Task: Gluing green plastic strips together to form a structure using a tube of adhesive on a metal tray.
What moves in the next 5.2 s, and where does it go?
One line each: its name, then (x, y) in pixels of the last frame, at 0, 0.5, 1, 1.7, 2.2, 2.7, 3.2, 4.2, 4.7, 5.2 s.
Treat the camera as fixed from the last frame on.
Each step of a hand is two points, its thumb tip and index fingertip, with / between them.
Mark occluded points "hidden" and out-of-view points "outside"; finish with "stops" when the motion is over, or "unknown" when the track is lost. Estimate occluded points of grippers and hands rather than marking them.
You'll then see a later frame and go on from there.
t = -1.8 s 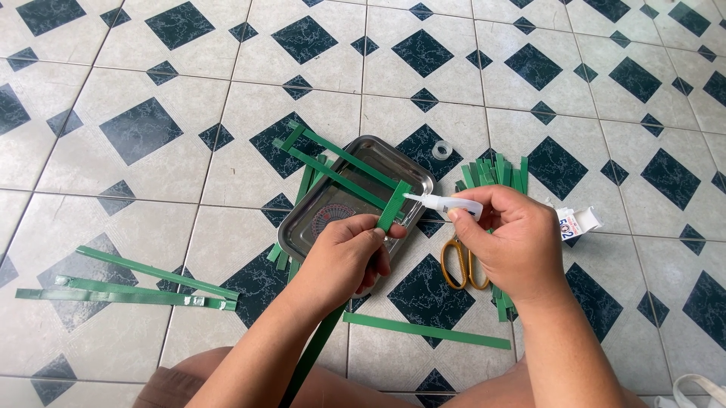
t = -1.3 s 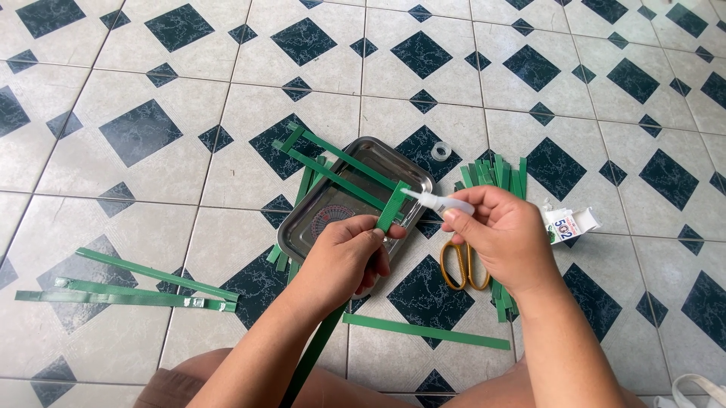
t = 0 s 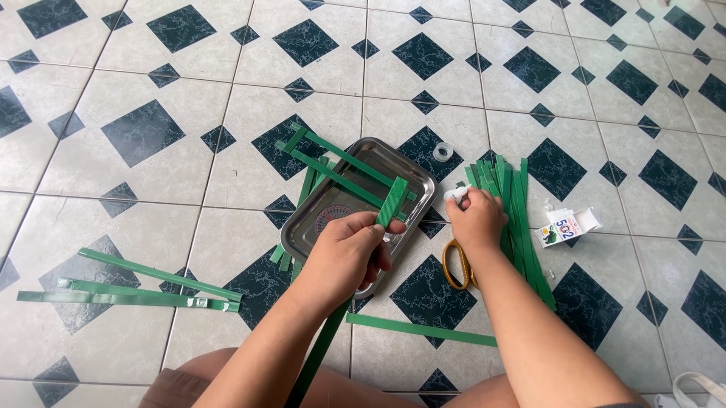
long green plastic strip: (343, 304) (342, 304) (342, 305) (344, 306) (348, 301) (381, 293) (384, 287) (433, 266) stops
short green plastic piece: hidden hidden hidden hidden hidden hidden hidden (375, 208) (382, 214) (385, 226)
left hand: (374, 234)/(400, 233) (376, 233)/(400, 232) (375, 234)/(399, 233) (378, 235)/(402, 234) (376, 231)/(400, 230) (389, 228)/(408, 222) (394, 221)/(402, 217) (376, 215)/(375, 197) (380, 214)/(379, 205) (395, 242)/(380, 218)
right hand: (449, 202)/(462, 205) (444, 209)/(456, 215) (446, 209)/(459, 215) (442, 211)/(457, 218) (470, 226)/(478, 211) (394, 228)/(381, 235) (382, 216)/(377, 228) (396, 228)/(389, 228) (387, 222)/(384, 229) (394, 220)/(392, 230)

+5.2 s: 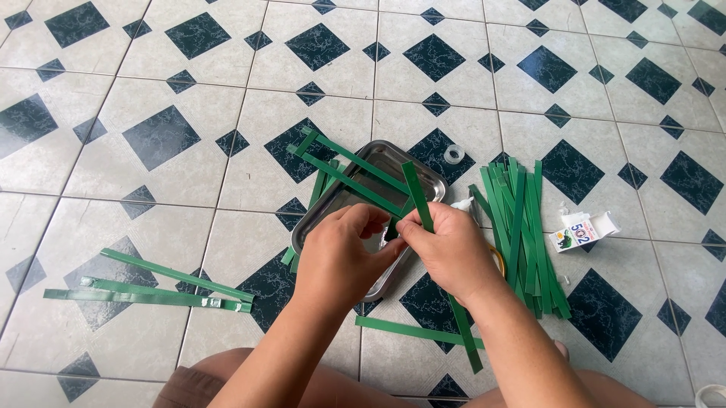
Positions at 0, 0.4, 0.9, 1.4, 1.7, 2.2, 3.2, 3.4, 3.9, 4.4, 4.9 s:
long green plastic strip: (442, 267) (446, 270) (477, 272) (481, 266) (482, 265) (482, 265) (481, 265) (481, 265) (480, 265) (478, 266) (473, 266)
left hand: (401, 244)/(386, 220) (385, 235)/(380, 218) (374, 235)/(377, 216) (380, 250)/(385, 232) (383, 255)/(386, 234) (382, 257)/(386, 234) (381, 258)/(386, 234) (380, 258)/(386, 234) (379, 257)/(386, 234) (380, 256)/(385, 237) (385, 262)/(390, 240)
right hand: (401, 222)/(398, 232) (410, 223)/(400, 222) (425, 233)/(412, 246) (415, 243)/(399, 243) (414, 245)/(396, 242) (414, 246)/(397, 244) (416, 244)/(397, 241) (415, 244)/(397, 246) (415, 244)/(400, 250) (409, 248)/(407, 263) (396, 246)/(406, 267)

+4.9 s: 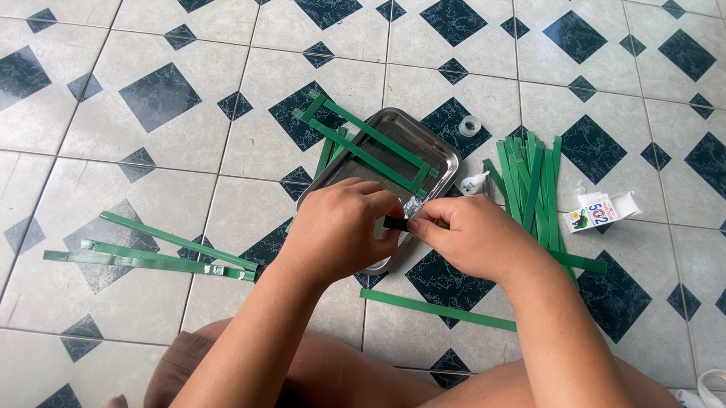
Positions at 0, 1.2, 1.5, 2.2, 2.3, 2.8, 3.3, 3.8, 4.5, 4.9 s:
long green plastic strip: (490, 244) (497, 240) (496, 240) (497, 237) (498, 237) (495, 229) (489, 217) (471, 251) (454, 265) (456, 266)
left hand: (396, 236)/(403, 214) (402, 224)/(398, 225) (401, 218)/(400, 222) (399, 211)/(399, 213) (399, 212)/(400, 214) (406, 210)/(403, 209) (410, 206)/(404, 201) (398, 200)/(398, 199) (393, 199)/(397, 200) (397, 201)/(403, 203)
right hand: (408, 220)/(417, 242) (414, 218)/(423, 241) (414, 217)/(424, 240) (416, 219)/(424, 234) (416, 218)/(424, 232) (419, 208)/(423, 221) (419, 202)/(420, 209) (411, 208)/(411, 217) (405, 211)/(400, 216) (407, 210)/(402, 218)

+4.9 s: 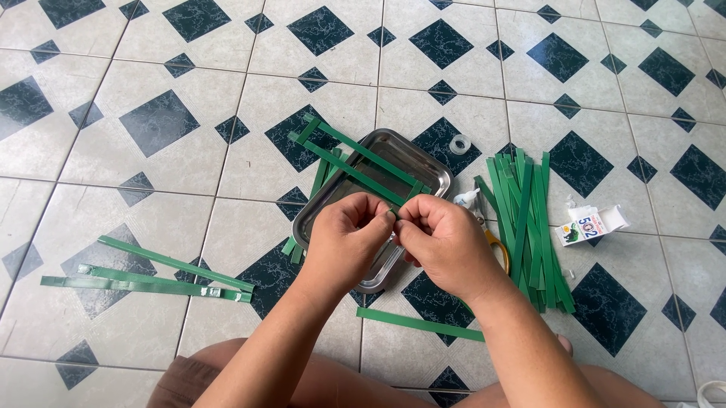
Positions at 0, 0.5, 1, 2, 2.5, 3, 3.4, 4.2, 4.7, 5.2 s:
long green plastic strip: (447, 280) (445, 282) (444, 286) (434, 267) (439, 273) (440, 285) (444, 286) stops
short green plastic piece: (392, 212) (391, 210) (386, 206) (363, 194) (369, 196) (387, 205) (390, 206) stops
left hand: (388, 217)/(394, 219) (385, 211)/(391, 213) (387, 213)/(390, 216) (368, 202)/(373, 204) (373, 203)/(377, 204) (389, 211)/(390, 214) stops
right hand: (398, 226)/(393, 233) (396, 224)/(394, 234) (397, 226)/(391, 232) (440, 185)/(439, 190) (397, 218)/(396, 214) (394, 221)/(392, 225) stops

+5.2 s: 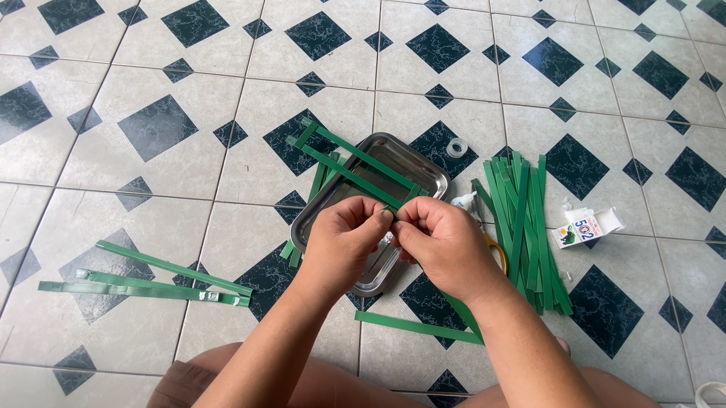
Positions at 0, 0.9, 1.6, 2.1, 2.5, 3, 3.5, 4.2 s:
long green plastic strip: (445, 291) (444, 290) (443, 290) (443, 290) (443, 290) (443, 290) (443, 290) (422, 266)
left hand: (389, 214)/(391, 219) (388, 214)/(391, 217) (388, 213)/(390, 218) (388, 213)/(390, 218) (388, 212)/(390, 218) (388, 212)/(390, 218) (388, 213)/(391, 216) (340, 191)/(344, 198)
right hand: (396, 226)/(392, 233) (396, 226)/(392, 233) (396, 226)/(392, 233) (395, 227)/(392, 234) (397, 227)/(393, 234) (397, 226)/(393, 234) (396, 226)/(391, 235) (420, 210)/(404, 231)

